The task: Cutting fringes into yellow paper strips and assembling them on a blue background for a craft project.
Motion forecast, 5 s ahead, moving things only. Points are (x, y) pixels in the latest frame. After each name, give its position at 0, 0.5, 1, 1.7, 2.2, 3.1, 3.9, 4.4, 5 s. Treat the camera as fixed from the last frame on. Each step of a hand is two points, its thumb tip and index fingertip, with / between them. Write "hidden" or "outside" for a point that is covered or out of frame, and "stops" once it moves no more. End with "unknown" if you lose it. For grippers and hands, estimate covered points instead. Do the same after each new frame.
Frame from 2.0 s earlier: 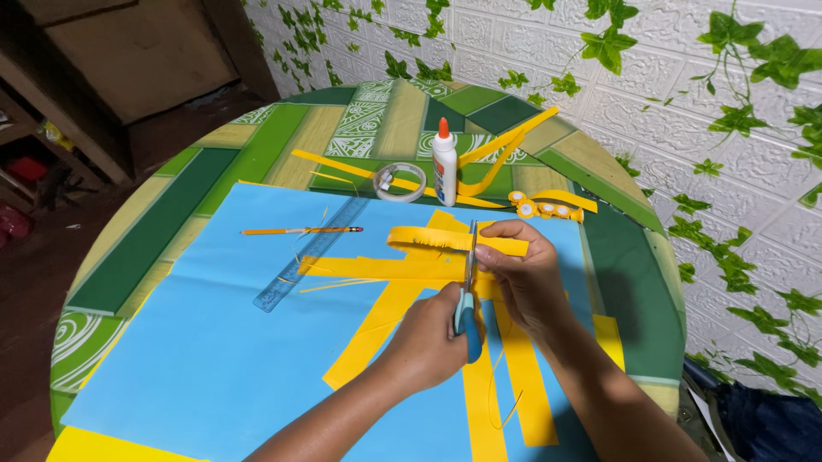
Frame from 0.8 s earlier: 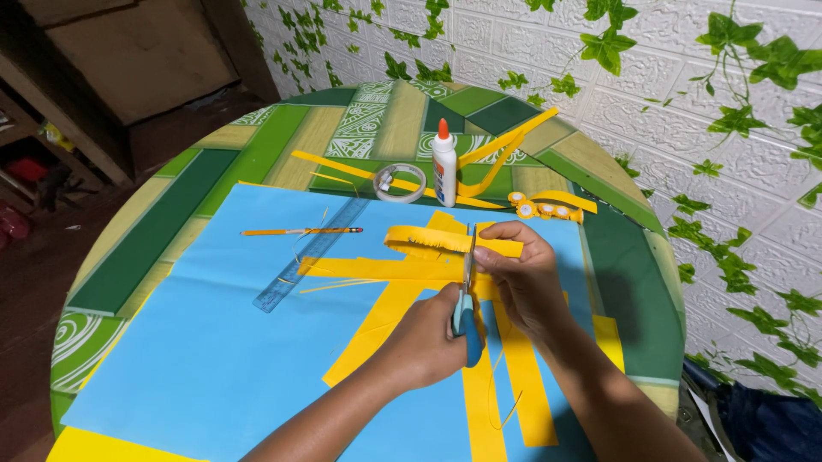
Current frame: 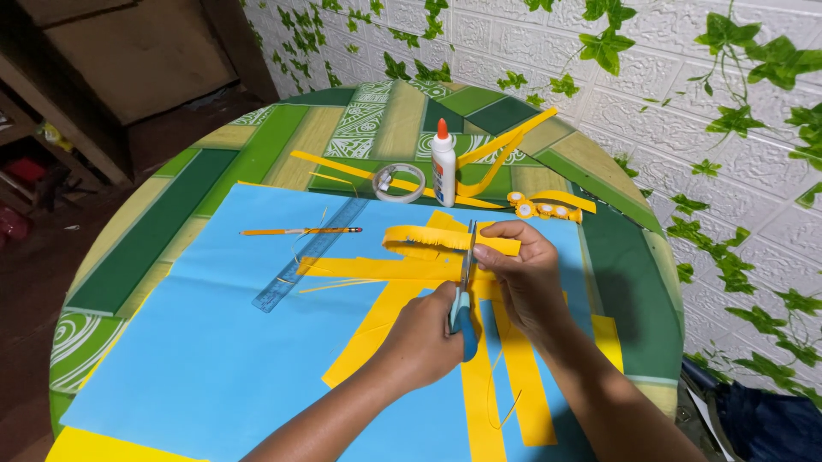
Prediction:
left hand: (462, 326)/(453, 323) (466, 328)/(456, 323) (468, 327)/(457, 324) (469, 333)/(466, 324) (469, 331)/(465, 322) (468, 332)/(467, 319) (470, 329)/(466, 321) (471, 333)/(470, 318) (471, 334)/(465, 325)

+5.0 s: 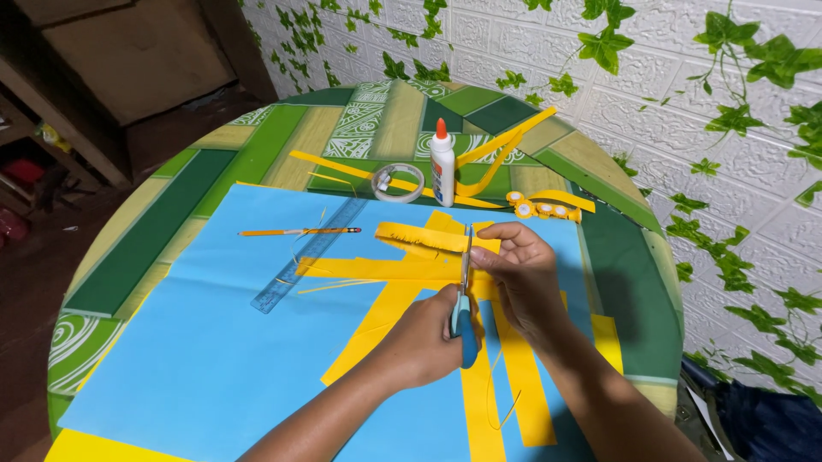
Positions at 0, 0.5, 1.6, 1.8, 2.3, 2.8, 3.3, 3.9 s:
blue-handled scissors: (464, 296) (462, 297) (463, 301) (449, 309) (451, 335) (449, 300) (464, 288) (375, 270)
fringed yellow paper strip: (423, 235) (421, 232) (438, 220) (445, 207) (437, 222) (454, 204) (443, 210) (475, 208)
left hand: (471, 334)/(465, 325) (468, 334)/(465, 320) (451, 345)/(456, 306) (426, 347)/(433, 298) (422, 359)/(440, 320) (441, 348)/(432, 292) (459, 333)/(455, 307) (359, 296)/(362, 269)
right hand: (472, 254)/(483, 237) (473, 253)/(483, 237) (493, 237)/(499, 224) (503, 231)/(507, 218) (498, 234)/(502, 220) (507, 228)/(516, 217) (495, 239)/(506, 229) (504, 230)/(515, 222)

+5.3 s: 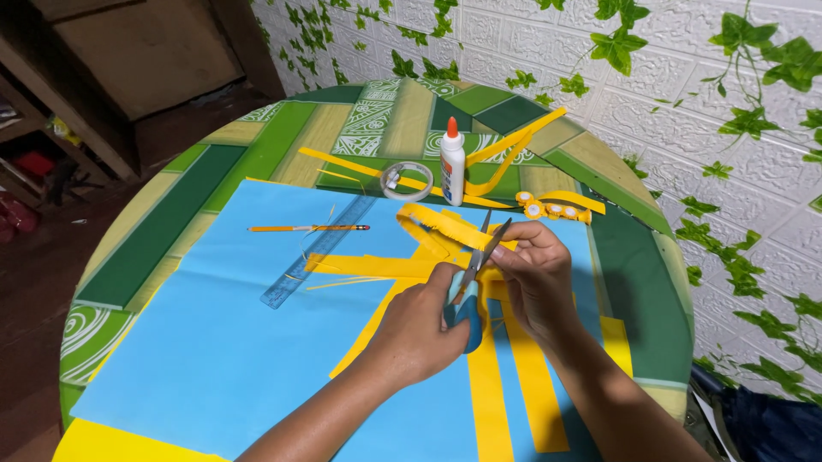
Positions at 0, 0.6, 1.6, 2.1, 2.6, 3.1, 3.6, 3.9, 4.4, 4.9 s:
fringed yellow paper strip: (443, 223) (438, 229) (454, 211) (448, 217) (451, 211) (447, 218) (441, 222) (438, 223) (431, 233) (431, 235)

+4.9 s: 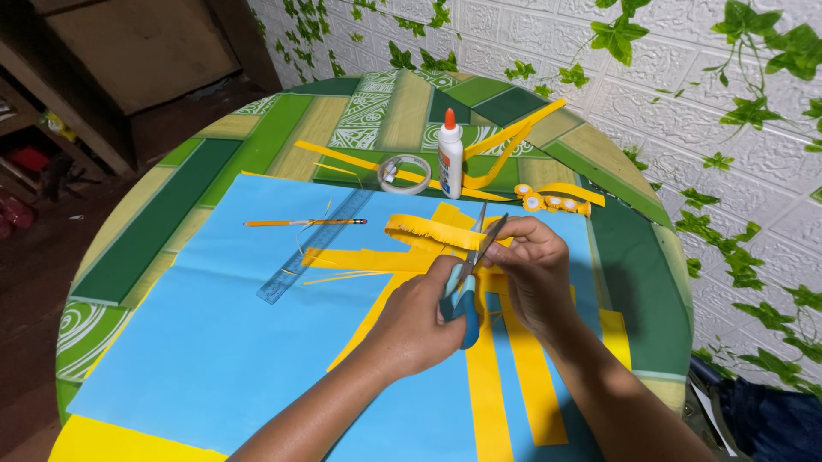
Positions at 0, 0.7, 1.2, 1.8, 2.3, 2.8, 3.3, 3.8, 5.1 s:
blue-handled scissors: (467, 272) (447, 330) (451, 324) (462, 295) (467, 285) stops
fringed yellow paper strip: (429, 228) (460, 203) (457, 210) (466, 201) (442, 212) (438, 214) stops
left hand: (454, 318)/(464, 283) (408, 342)/(432, 310) (423, 362)/(437, 304) (452, 344)/(444, 315) (458, 329)/(458, 306) (450, 326)/(458, 301) (449, 324)/(456, 302) (449, 324)/(455, 305) (454, 326)/(454, 310)
right hand: (489, 247)/(498, 236) (513, 228)/(523, 216) (512, 231)/(522, 219) (505, 228)/(517, 218) (494, 241)/(501, 228) stops

